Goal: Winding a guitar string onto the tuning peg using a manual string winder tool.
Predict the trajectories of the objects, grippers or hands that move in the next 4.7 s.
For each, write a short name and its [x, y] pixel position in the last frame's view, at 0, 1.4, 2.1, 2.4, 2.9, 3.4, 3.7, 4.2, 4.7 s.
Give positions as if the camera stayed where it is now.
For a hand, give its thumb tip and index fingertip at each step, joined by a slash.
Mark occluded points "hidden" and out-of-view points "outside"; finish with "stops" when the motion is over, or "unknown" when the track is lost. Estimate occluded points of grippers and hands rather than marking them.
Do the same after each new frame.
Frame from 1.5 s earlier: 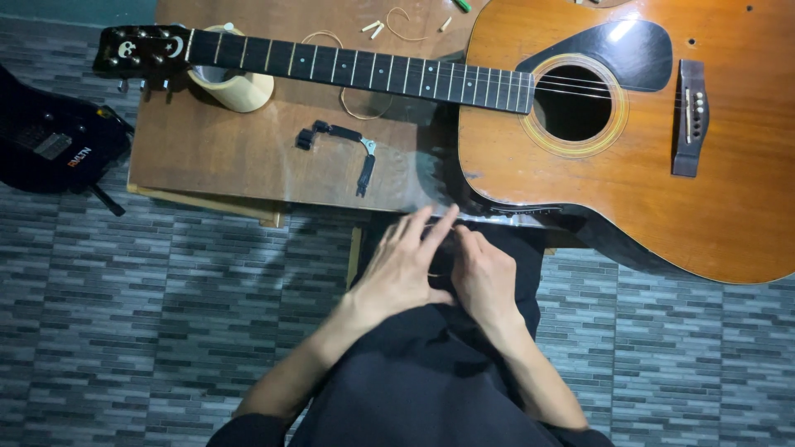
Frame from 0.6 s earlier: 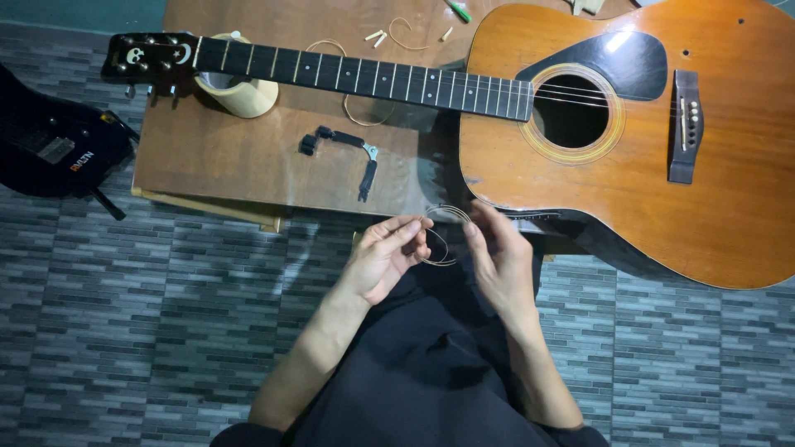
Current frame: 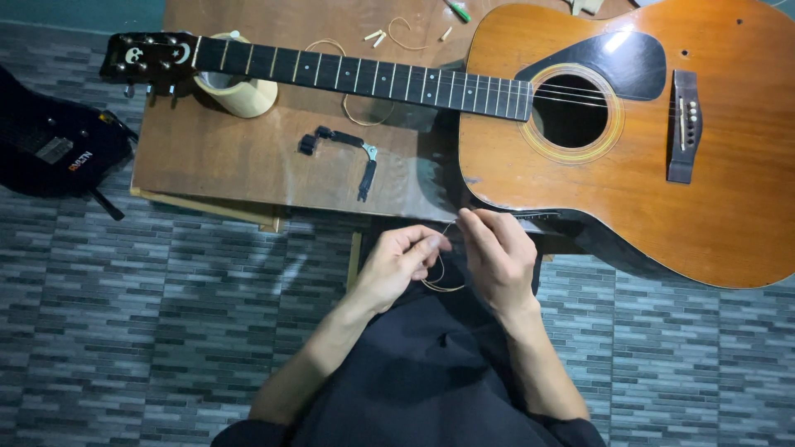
coiled bronze guitar string: [445, 258] [457, 258] [464, 253] [454, 239] [446, 251] [449, 247] [456, 247] [457, 236] [449, 249]
left hand: [438, 238]/[450, 245] [451, 240]/[457, 245] [458, 252]/[460, 252] [448, 227]/[446, 227] [446, 232]/[448, 237] [440, 225]/[443, 226] [451, 230]/[452, 235] [453, 233]/[461, 210] [443, 229]/[447, 225]
right hand: [464, 220]/[459, 211] [509, 218]/[479, 210] [495, 211]/[475, 216] [478, 237]/[503, 225] [468, 232]/[459, 220] [471, 229]/[482, 213] [480, 225]/[491, 220] [470, 227]/[477, 209] [460, 237]/[467, 218]

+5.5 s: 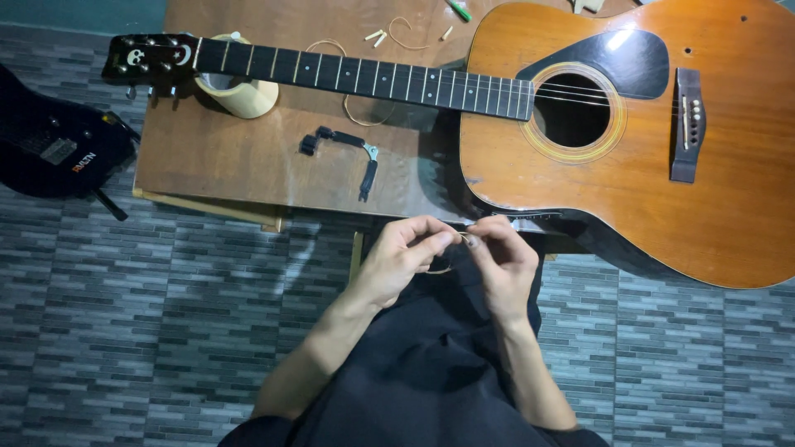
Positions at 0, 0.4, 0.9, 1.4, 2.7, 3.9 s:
coiled bronze guitar string: [447, 252] [445, 253] [440, 224] [445, 241] [454, 264] [451, 273]
left hand: [450, 235]/[458, 234] [452, 229]/[457, 230] [406, 209]/[421, 211] [443, 233]/[471, 208] [449, 242]/[462, 241] [441, 240]/[453, 247]
right hand: [467, 235]/[470, 230] [469, 233]/[467, 227] [444, 248]/[453, 227] [447, 236]/[445, 231] [469, 234]/[466, 241] [472, 243]/[467, 246]

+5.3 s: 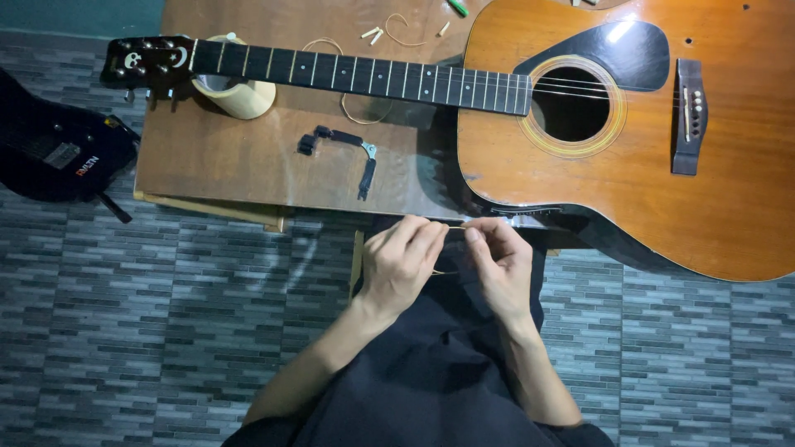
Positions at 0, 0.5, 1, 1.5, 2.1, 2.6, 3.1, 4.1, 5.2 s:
coiled bronze guitar string: [450, 250] [447, 253] [445, 266] [438, 271] [436, 263] [420, 210] [409, 239] [357, 86] hidden
left hand: [447, 224]/[442, 230] [425, 234]/[436, 224] [440, 249]/[443, 227] [425, 254]/[434, 258] [431, 248]/[443, 249] [397, 209]/[406, 208] [406, 262]/[392, 181] [407, 285]/[402, 246] [28, 214]/[26, 206]
right hand: [468, 228]/[463, 226] [468, 230]/[466, 232] [456, 238]/[455, 243] [437, 253]/[436, 255] [451, 235]/[445, 238] [422, 242]/[424, 226] [416, 234]/[417, 234] [363, 94]/[372, 97] [372, 116]/[389, 68]

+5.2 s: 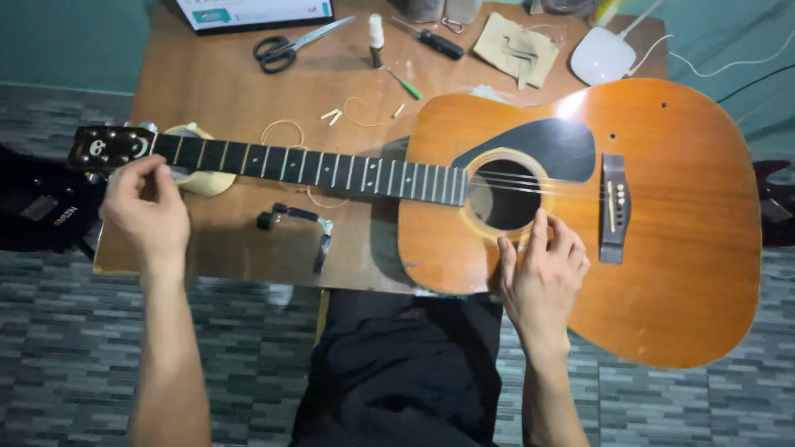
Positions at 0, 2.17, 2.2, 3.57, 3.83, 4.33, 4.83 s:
left hand: [163, 167]/[167, 160] [319, 62]/[321, 69] [320, 64]/[322, 71] [341, 79]/[327, 86] [343, 84]/[330, 84] [339, 86]/[323, 82] [316, 73]/[306, 61]
right hand: [502, 241]/[538, 213] [603, 309]/[608, 324] [605, 310]/[610, 329] unknown

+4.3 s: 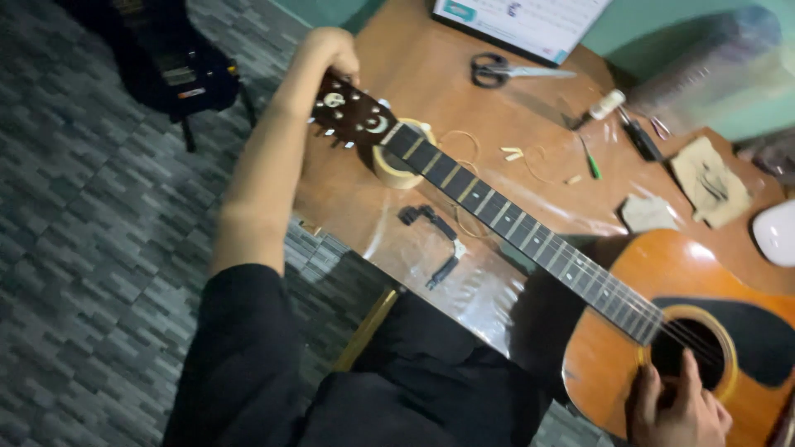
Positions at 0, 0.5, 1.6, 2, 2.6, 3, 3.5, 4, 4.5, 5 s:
left hand: [357, 87]/[340, 83] [335, 72]/[325, 60] [330, 63]/[319, 67] [349, 70]/[341, 74] [356, 67]/[353, 89] [347, 71]/[344, 72] [357, 74]/[351, 81] [359, 76]/[350, 81] [354, 76]/[353, 74] [349, 88]/[336, 91]
right hand: [651, 367]/[692, 350] [641, 353]/[694, 333] [629, 349]/[652, 335] [643, 352]/[662, 339] [647, 363]/[702, 348] [646, 362]/[690, 350] [650, 360]/[683, 351] [649, 362]/[674, 353] [644, 364]/[664, 355] [631, 375]/[652, 365]

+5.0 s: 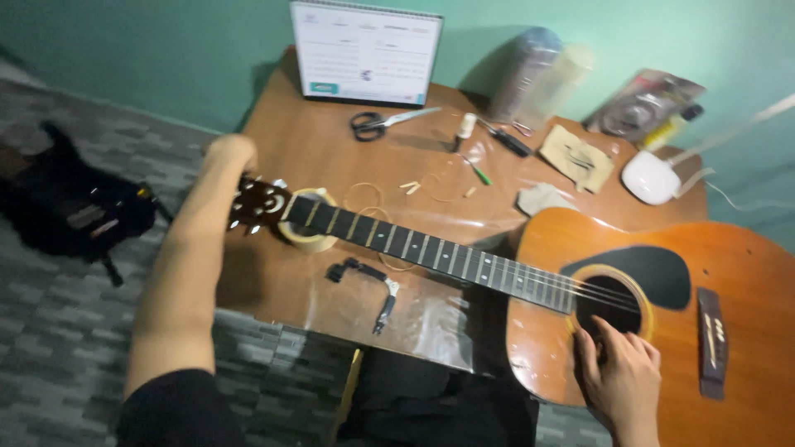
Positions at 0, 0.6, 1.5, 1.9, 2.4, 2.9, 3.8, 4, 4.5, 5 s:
left hand: [249, 175]/[238, 182] [237, 170]/[227, 173] [235, 164]/[227, 163] [238, 167]/[226, 176] [233, 162]/[226, 165] [229, 161]/[219, 167] [235, 155]/[228, 164] stops
right hand: [580, 337]/[593, 321] [568, 333]/[585, 323] [566, 323]/[572, 332] [566, 323]/[570, 338] [569, 317]/[574, 337] [569, 317]/[580, 339] [571, 316]/[618, 277] [572, 316]/[594, 283] [572, 316]/[585, 301] [572, 315]/[583, 304]

